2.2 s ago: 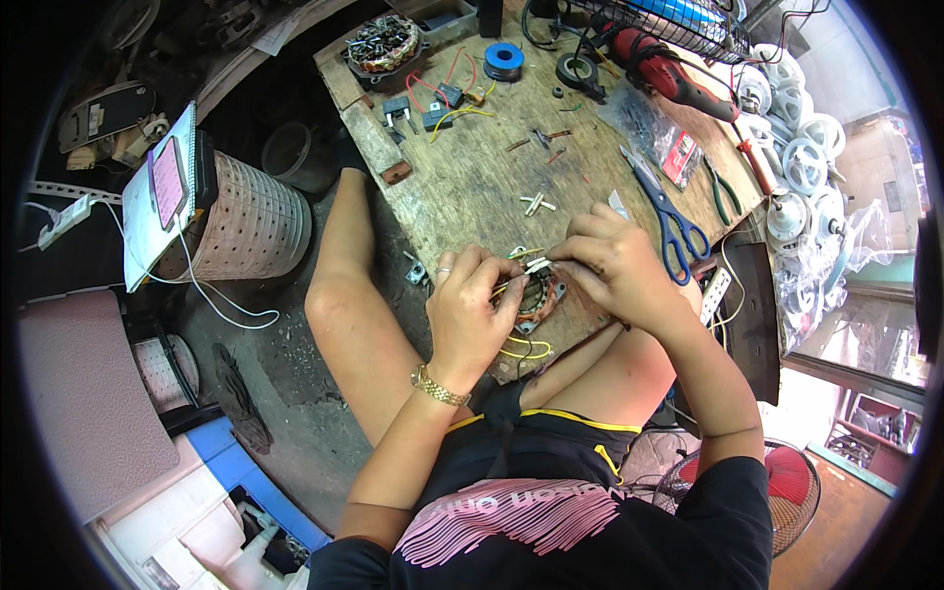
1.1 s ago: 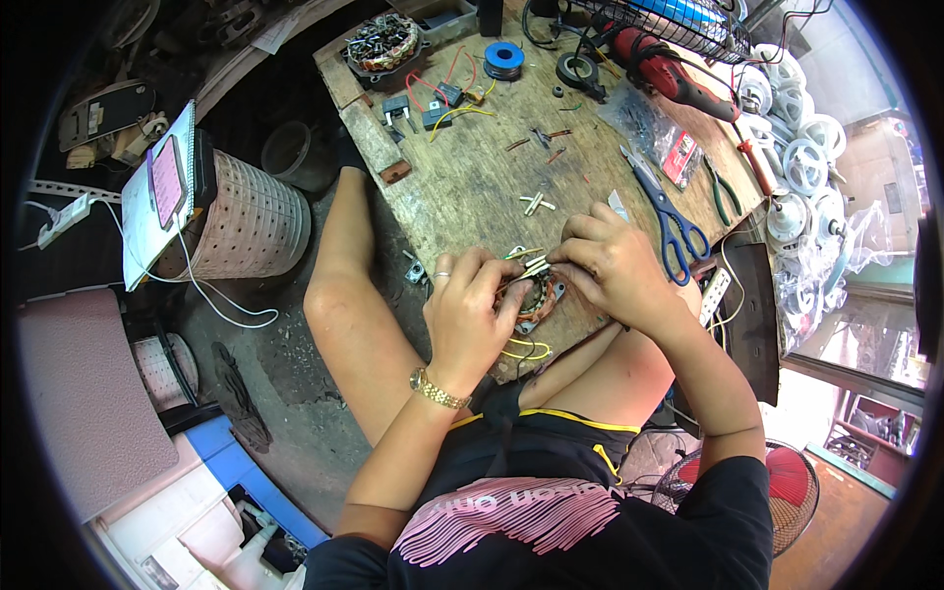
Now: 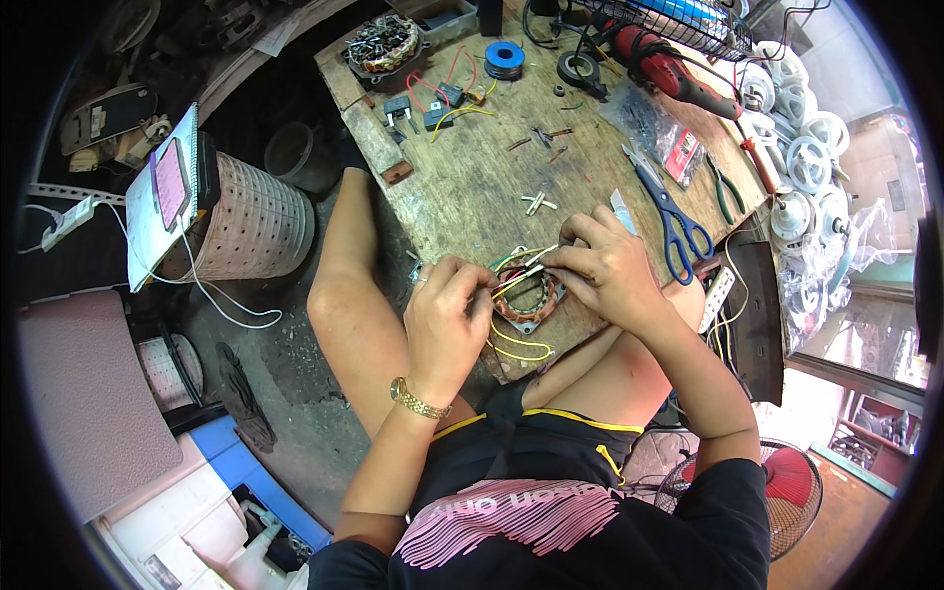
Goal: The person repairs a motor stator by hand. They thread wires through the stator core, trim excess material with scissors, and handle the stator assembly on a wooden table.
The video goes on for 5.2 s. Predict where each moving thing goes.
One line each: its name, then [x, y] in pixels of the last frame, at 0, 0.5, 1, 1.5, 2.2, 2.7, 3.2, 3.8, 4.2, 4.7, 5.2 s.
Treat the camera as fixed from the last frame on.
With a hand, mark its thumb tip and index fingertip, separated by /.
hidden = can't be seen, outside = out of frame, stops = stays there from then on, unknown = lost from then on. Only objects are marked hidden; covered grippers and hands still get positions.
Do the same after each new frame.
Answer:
white insulating sleeve: [538, 202] [538, 202] [538, 202] [538, 202] [538, 202] [538, 202] [548, 189] [523, 214] [519, 230] [512, 218] [559, 238]
left hand: [488, 292]/[482, 284] [499, 296]/[493, 289] [501, 294]/[495, 290] [509, 263]/[497, 261] [513, 264]/[498, 267] [514, 266]/[503, 269] [516, 267]/[504, 265] [508, 221]/[496, 227] [514, 225]/[509, 232] [507, 223]/[496, 226] [512, 274]/[501, 260]
right hand: [557, 275]/[549, 259] [541, 273]/[531, 260] [523, 275]/[521, 266] [532, 255]/[533, 233] [550, 262]/[555, 252] [550, 249]/[549, 220] [561, 200]/[565, 190] [534, 221]/[532, 207] [531, 239]/[526, 226] [525, 228]/[525, 213] [580, 239]/[577, 229]

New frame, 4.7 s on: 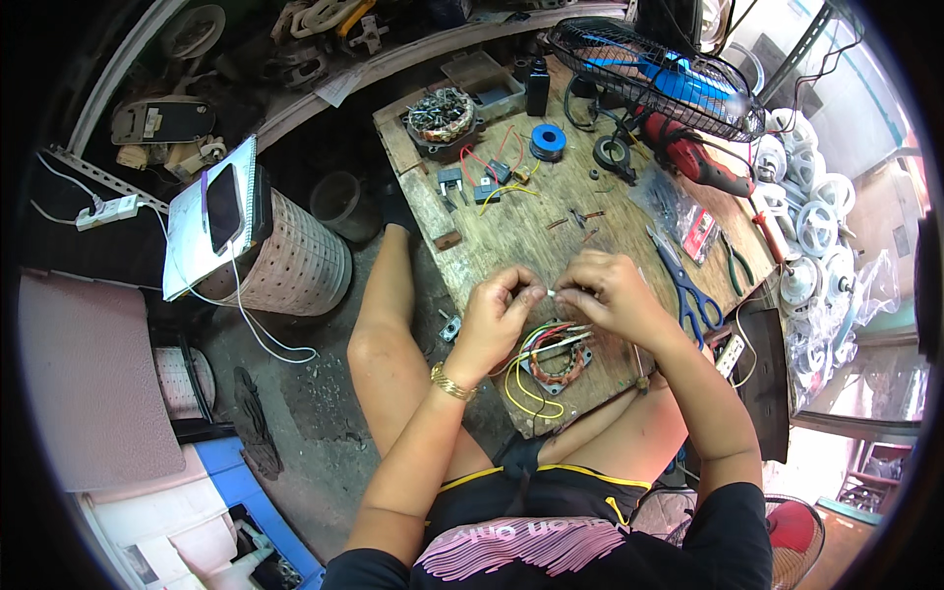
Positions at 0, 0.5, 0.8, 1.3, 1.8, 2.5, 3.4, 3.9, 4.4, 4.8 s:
white insulating sleeve: [552, 292] [590, 311] [585, 319] [581, 320] [579, 318] [606, 302] [587, 311] [585, 312] [575, 321] [571, 324]
left hand: [544, 294]/[533, 296] [546, 340]/[538, 327] [543, 337]/[535, 331] [545, 336]/[537, 333] [578, 326]/[567, 320] [551, 333]/[541, 325] stops
right hand: [560, 300]/[561, 287] [607, 312]/[605, 303] [600, 323]/[600, 311] [594, 327]/[595, 315] [591, 326]/[595, 314] [598, 308]/[597, 301] [576, 318]/[576, 314] [574, 320]/[575, 316] [583, 323]/[585, 316] [584, 323]/[582, 320]

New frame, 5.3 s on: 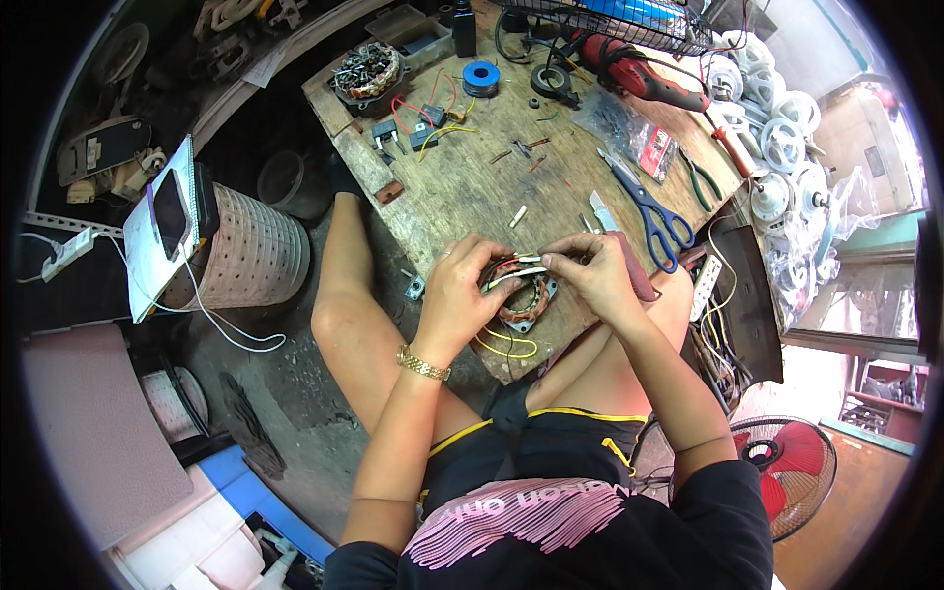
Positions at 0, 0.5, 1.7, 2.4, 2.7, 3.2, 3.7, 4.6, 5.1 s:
right hand: [544, 261]/[542, 253] [545, 265]/[542, 258] [540, 282]/[542, 269] [550, 287]/[539, 265] [545, 289]/[542, 273] [529, 259]/[528, 247] [531, 259]/[534, 258] [513, 263]/[517, 258] [520, 261]/[524, 257]

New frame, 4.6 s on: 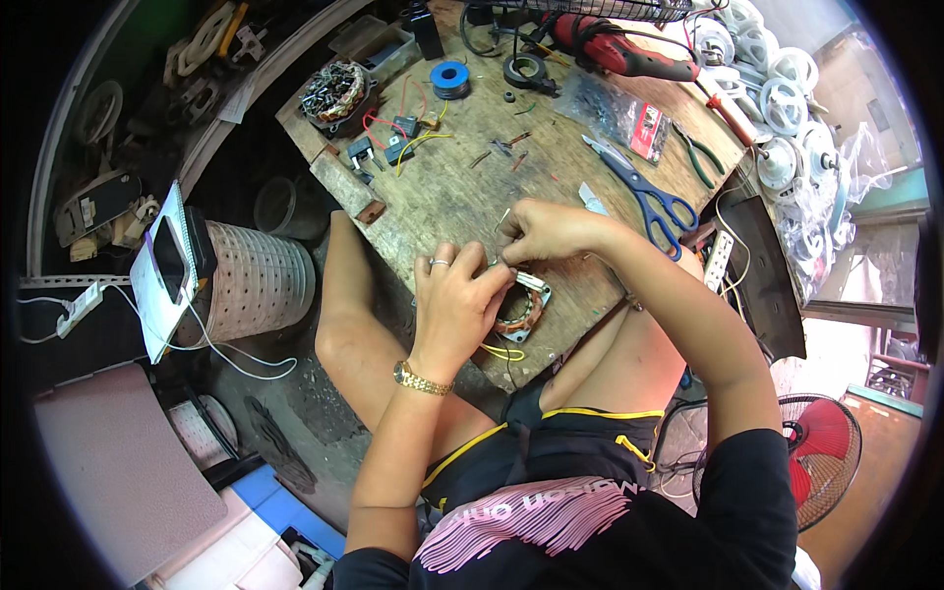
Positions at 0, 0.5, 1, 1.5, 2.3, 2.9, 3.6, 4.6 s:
copper-wound motor stator with lead wires: [518, 307] [519, 306] [515, 306] [514, 306] [515, 305] [514, 303] [512, 297] [505, 282]
left hand: [506, 286]/[503, 280] [507, 281]/[497, 275] [501, 284]/[494, 261] [498, 285]/[492, 270] [506, 275]/[508, 263] [504, 279]/[511, 261] [500, 275]/[497, 252] [445, 310]/[436, 270]
right hand: [506, 268]/[512, 262] [513, 266]/[518, 260] [529, 286]/[523, 263] [529, 286]/[524, 269] [541, 290]/[540, 264] [538, 281]/[546, 272] [535, 283]/[539, 274] [510, 263]/[508, 251]

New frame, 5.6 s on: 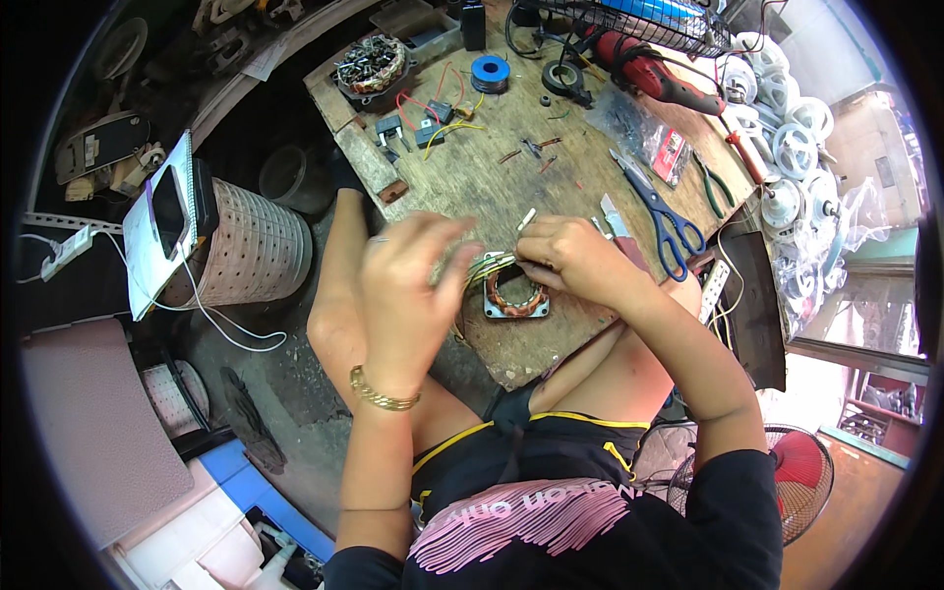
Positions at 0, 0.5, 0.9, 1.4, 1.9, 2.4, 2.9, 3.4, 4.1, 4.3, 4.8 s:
short white insulating sleeve: [527, 218] [527, 218] [527, 218] [533, 225] [539, 232] [529, 246] [522, 251] [520, 248] [519, 255] stops
left hand: [484, 252]/[463, 217] [504, 267]/[498, 258] [500, 267]/[496, 260] [498, 265]/[499, 251] [495, 262]/[499, 246] [495, 263]/[498, 247] [496, 264]/[502, 249] [496, 261]/[493, 247] [494, 264]/[490, 256] [497, 261]/[493, 254] [502, 255]/[502, 244]
right hand: [527, 273]/[529, 260] [540, 250]/[535, 238] [528, 252]/[523, 246] [529, 230]/[521, 213] [544, 230]/[541, 220] [535, 245]/[545, 219] [535, 248]/[519, 201] [540, 254]/[534, 236] [530, 261]/[523, 242] [528, 254]/[523, 237] [531, 254]/[533, 243]

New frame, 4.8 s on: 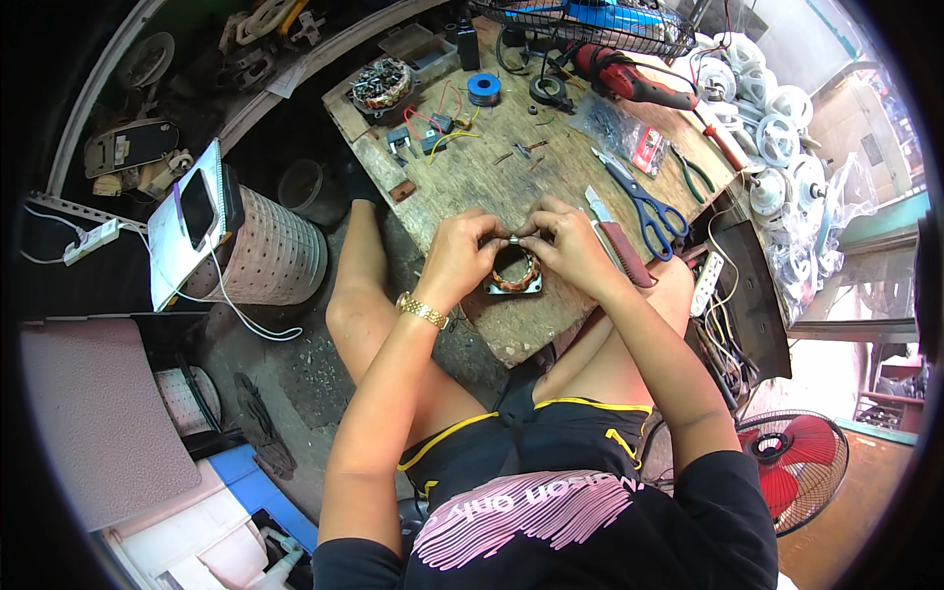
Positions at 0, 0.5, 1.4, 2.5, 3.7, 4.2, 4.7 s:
copper-wound motor stator with lead wires: [513, 265] [514, 268] [518, 271] [520, 283] stops
left hand: [501, 242]/[500, 233] [502, 246]/[498, 240] [504, 257]/[508, 249] [508, 281]/[512, 271] [509, 289]/[503, 297] [508, 290]/[502, 297] [506, 287]/[509, 279]
right hand: [527, 241]/[528, 232] [520, 243]/[521, 236] [600, 141]/[598, 137] [598, 115]/[611, 122] [538, 233]/[541, 226] [546, 228]/[551, 221] [523, 245]/[528, 240]

